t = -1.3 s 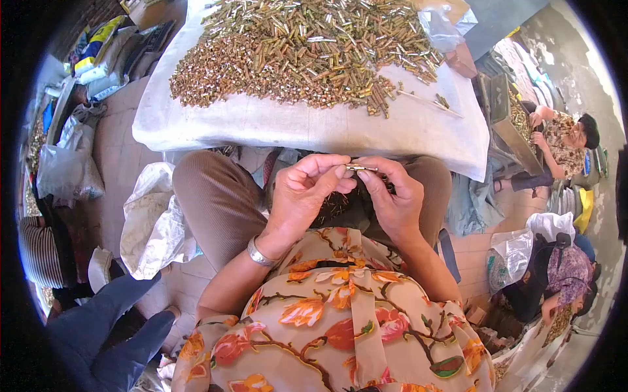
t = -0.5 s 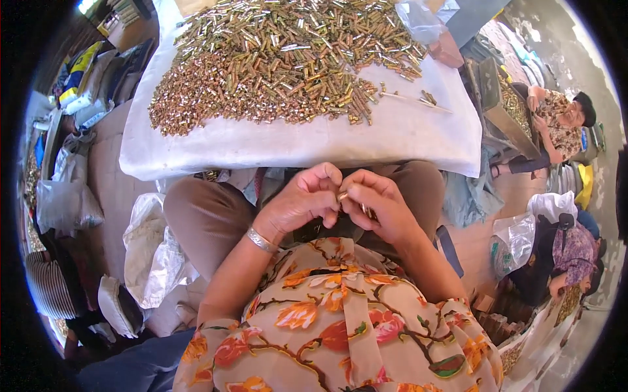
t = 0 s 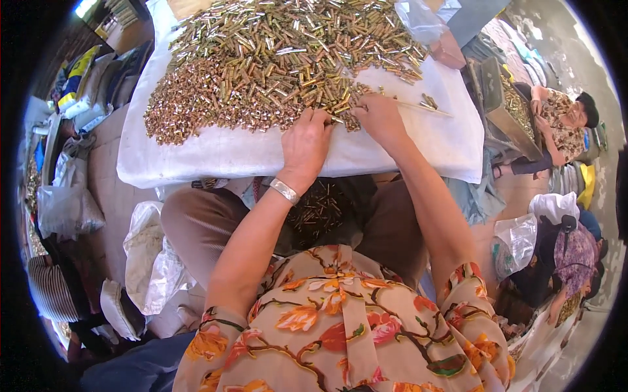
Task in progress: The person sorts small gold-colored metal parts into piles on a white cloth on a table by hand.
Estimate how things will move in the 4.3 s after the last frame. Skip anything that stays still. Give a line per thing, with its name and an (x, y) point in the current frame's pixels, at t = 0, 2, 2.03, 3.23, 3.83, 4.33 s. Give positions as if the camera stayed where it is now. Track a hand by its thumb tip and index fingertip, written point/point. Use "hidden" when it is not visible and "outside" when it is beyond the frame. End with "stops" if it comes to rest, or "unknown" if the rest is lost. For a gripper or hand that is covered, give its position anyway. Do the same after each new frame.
left hand: (330, 127)/(325, 121) (304, 221)/(311, 208) (303, 218)/(310, 206) (319, 221)/(294, 195) (309, 221)/(303, 205) (323, 144)/(322, 134)
right hand: (355, 112)/(360, 108) (328, 219)/(316, 219) (329, 215)/(316, 215) (343, 158)/(324, 150) (365, 148)/(313, 148) (371, 125)/(369, 118)

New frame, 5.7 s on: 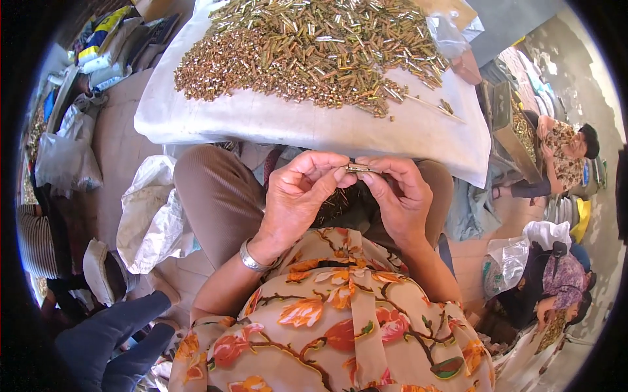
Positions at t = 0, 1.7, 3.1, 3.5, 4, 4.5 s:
gold metal sleeve: hidden (383, 118) (354, 161) (354, 169) (364, 185) hidden
left hand: (340, 172)/(345, 161) (328, 120)/(326, 113) (344, 167)/(340, 146) (341, 170)/(338, 152) (351, 183)/(358, 168) (339, 108)/(339, 106)
right hand: (367, 176)/(372, 164) (401, 124)/(393, 126) (366, 169)/(362, 158) (370, 174)/(363, 162) (377, 174)/(364, 180) (387, 103)/(386, 104)

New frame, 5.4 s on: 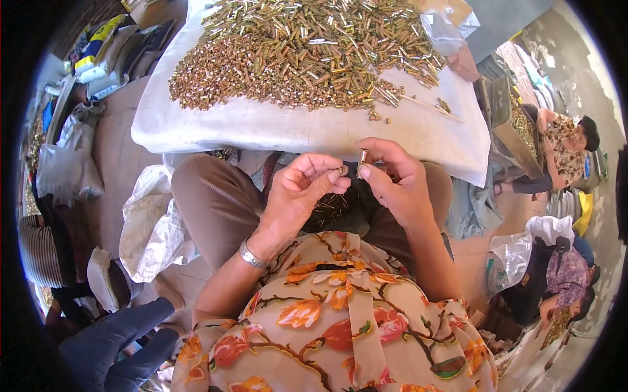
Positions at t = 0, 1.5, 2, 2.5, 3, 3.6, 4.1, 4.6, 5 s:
gold metal sleeve: (362, 162) (352, 195) (349, 178) hidden hidden hidden hidden hidden hidden
gold metal sleeve: hidden hidden hidden hidden hidden (380, 147) (370, 169) (362, 172) (362, 195)
left hand: (335, 172)/(340, 165) (339, 193)/(345, 187) (335, 172)/(347, 162) (363, 140)/(363, 139) (367, 124)/(370, 117) (351, 157)/(358, 152) (350, 176)/(347, 152) (351, 179)/(349, 160) (354, 197)/(358, 178)
right hand: (363, 171)/(361, 148) (367, 192)/(357, 186) (366, 176)/(354, 172) (396, 139)/(385, 144) (392, 107)/(397, 106) (385, 156)/(379, 136) (376, 175)/(378, 167) (377, 175)/(377, 165) (375, 193)/(364, 186)

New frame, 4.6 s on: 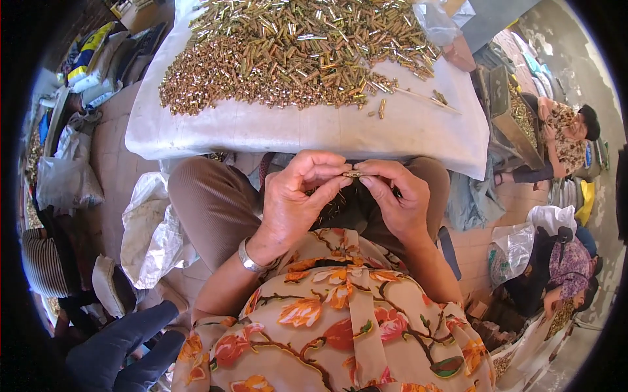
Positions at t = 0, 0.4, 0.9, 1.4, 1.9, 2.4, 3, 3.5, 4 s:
gold metal sleeve: (353, 173) (354, 197) (358, 172) hidden hidden hidden hidden hidden hidden
gold metal sleeve: (382, 109) (382, 109) (382, 109) (382, 109) (352, 146) (350, 153) (348, 165) (354, 200) (373, 148)
left hand: (342, 181)/(339, 162) (346, 200)/(350, 180) (348, 168)/(356, 159) (369, 116)/(366, 113) (343, 130)/(343, 129) (331, 148)/(338, 143) (334, 170)/(338, 157) (343, 204)/(351, 192) (337, 146)/(341, 143)
right hand: (369, 176)/(369, 166) (367, 194)/(356, 187) (372, 168)/(361, 166) (388, 109)/(387, 103) (355, 156)/(351, 152) (361, 159)/(357, 148) (360, 174)/(356, 159) (368, 194)/(356, 192) (382, 139)/(365, 142)

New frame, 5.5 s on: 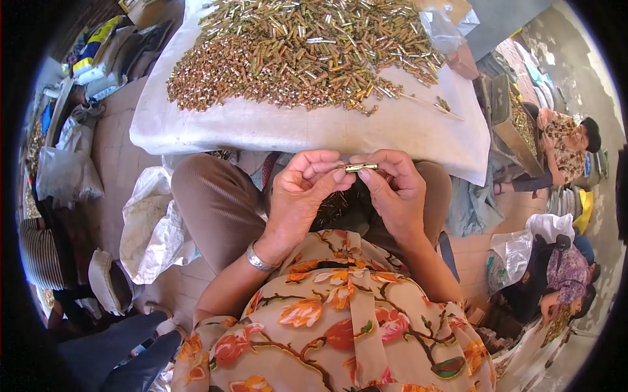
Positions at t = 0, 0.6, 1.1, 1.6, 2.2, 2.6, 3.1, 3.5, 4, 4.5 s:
gold metal sleeve: (361, 167) (350, 170) (355, 188) hidden hidden hidden hidden hidden hidden hidden
gold metal sleeve: hidden hidden hidden hidden hidden (377, 126) (356, 153) (355, 157) (355, 183) hidden
left hand: (337, 172)/(337, 156) (338, 176)/(337, 158) (344, 186)/(353, 174) (349, 112)/(347, 107) (355, 112)/(354, 108) (352, 117)/(353, 110) (338, 152)/(342, 145) (342, 160)/(344, 150) (348, 188)/(353, 181) (337, 114)/(332, 108)
right hand: (366, 174)/(370, 159) (362, 178)/(362, 165) (367, 187)/(355, 183) (365, 101)/(363, 97) (375, 101)/(374, 96) (382, 132)/(377, 128) (367, 159)/(367, 148) (364, 162)/(363, 150) (367, 182)/(354, 178) (374, 102)/(368, 99)

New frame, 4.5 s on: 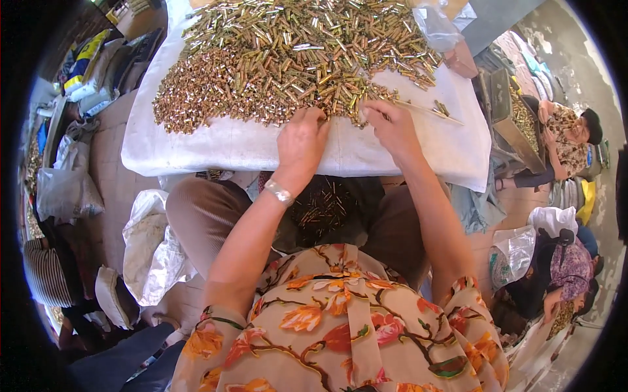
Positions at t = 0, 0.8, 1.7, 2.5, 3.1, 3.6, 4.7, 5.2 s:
gold metal sleeve: hidden (361, 148) (347, 190) (348, 190) (344, 196) (338, 188) hidden hidden
left hand: (328, 127)/(322, 121) (333, 146)/(334, 138) (331, 193)/(336, 184) (333, 187)/(340, 184) (326, 191)/(334, 191) (321, 185)/(333, 181) (342, 127)/(338, 125) (344, 126)/(347, 121)
right hand: (367, 112)/(360, 109) (368, 156)/(364, 150) (358, 195)/(353, 182) (364, 191)/(351, 186) (359, 188)/(346, 191) (354, 187)/(341, 188) (355, 103)/(347, 93) (382, 145)/(379, 136)

